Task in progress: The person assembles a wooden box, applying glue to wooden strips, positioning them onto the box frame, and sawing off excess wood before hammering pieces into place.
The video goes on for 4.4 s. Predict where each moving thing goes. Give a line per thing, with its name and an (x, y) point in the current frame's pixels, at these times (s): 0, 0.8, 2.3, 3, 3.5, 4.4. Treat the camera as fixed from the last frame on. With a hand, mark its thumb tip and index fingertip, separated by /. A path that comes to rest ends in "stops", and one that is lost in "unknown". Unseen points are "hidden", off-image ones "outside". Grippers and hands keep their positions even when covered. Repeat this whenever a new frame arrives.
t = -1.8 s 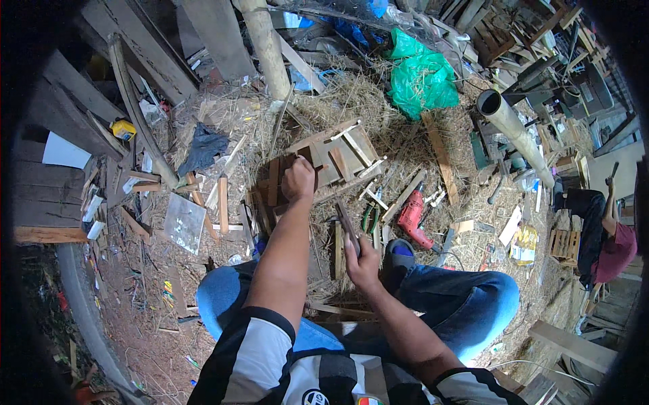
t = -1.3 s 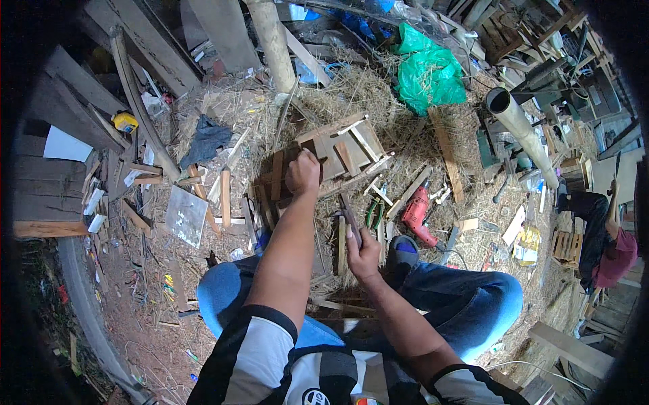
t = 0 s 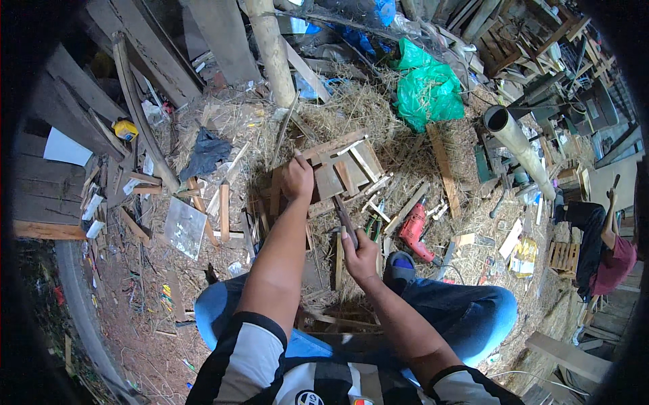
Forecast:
hand saw with wooden handle: (345, 219) (342, 202) (346, 186) (341, 188) (349, 187) (337, 193)
left hand: (299, 152)/(301, 168) (303, 144)/(300, 150) (305, 161)/(298, 160) (304, 157)/(300, 150) (306, 172)/(300, 168) (296, 147)/(297, 161)
right hand: (344, 234)/(351, 243) (345, 223)/(352, 235) (355, 214)/(360, 230) (353, 216)/(359, 232) (355, 214)/(359, 230) (349, 218)/(354, 231)

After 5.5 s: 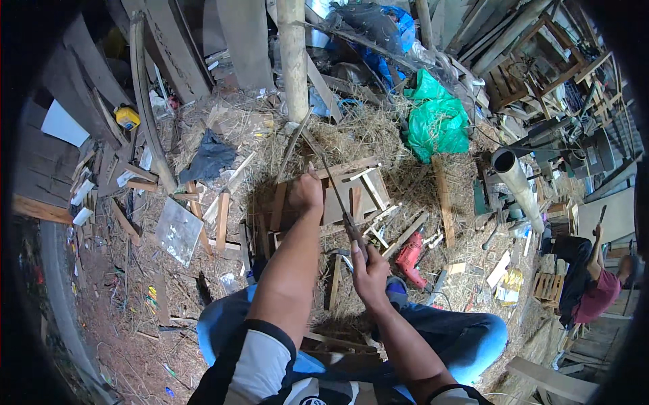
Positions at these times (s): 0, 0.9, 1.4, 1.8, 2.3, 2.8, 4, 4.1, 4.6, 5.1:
hand saw with wooden handle: (349, 221) (345, 216) (351, 219) (346, 221) (352, 220) (355, 226) (353, 214) (354, 219) (355, 211) (348, 203)
right hand: (356, 246)/(361, 257) (355, 242)/(360, 258) (358, 245)/(363, 261) (355, 248)/(360, 262) (362, 246)/(367, 261) (363, 253)/(368, 265) (362, 240)/(367, 252) (358, 240)/(364, 251) (356, 227)/(359, 239) (354, 225)/(358, 237)

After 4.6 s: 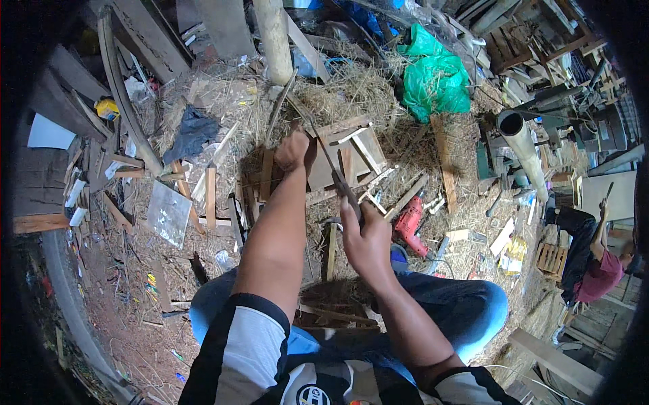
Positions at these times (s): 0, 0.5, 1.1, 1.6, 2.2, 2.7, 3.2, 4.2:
hand saw with wooden handle: (338, 178) (330, 169) (332, 177) (322, 157) (326, 164) (322, 163) (334, 180) (332, 172)
right hand: (340, 196)/(345, 209) (338, 194)/(344, 207) (335, 195)/(342, 205) (334, 179)/(339, 192) (335, 194)/(340, 203) (331, 191)/(337, 199) (339, 202)/(346, 212) (345, 193)/(353, 208)

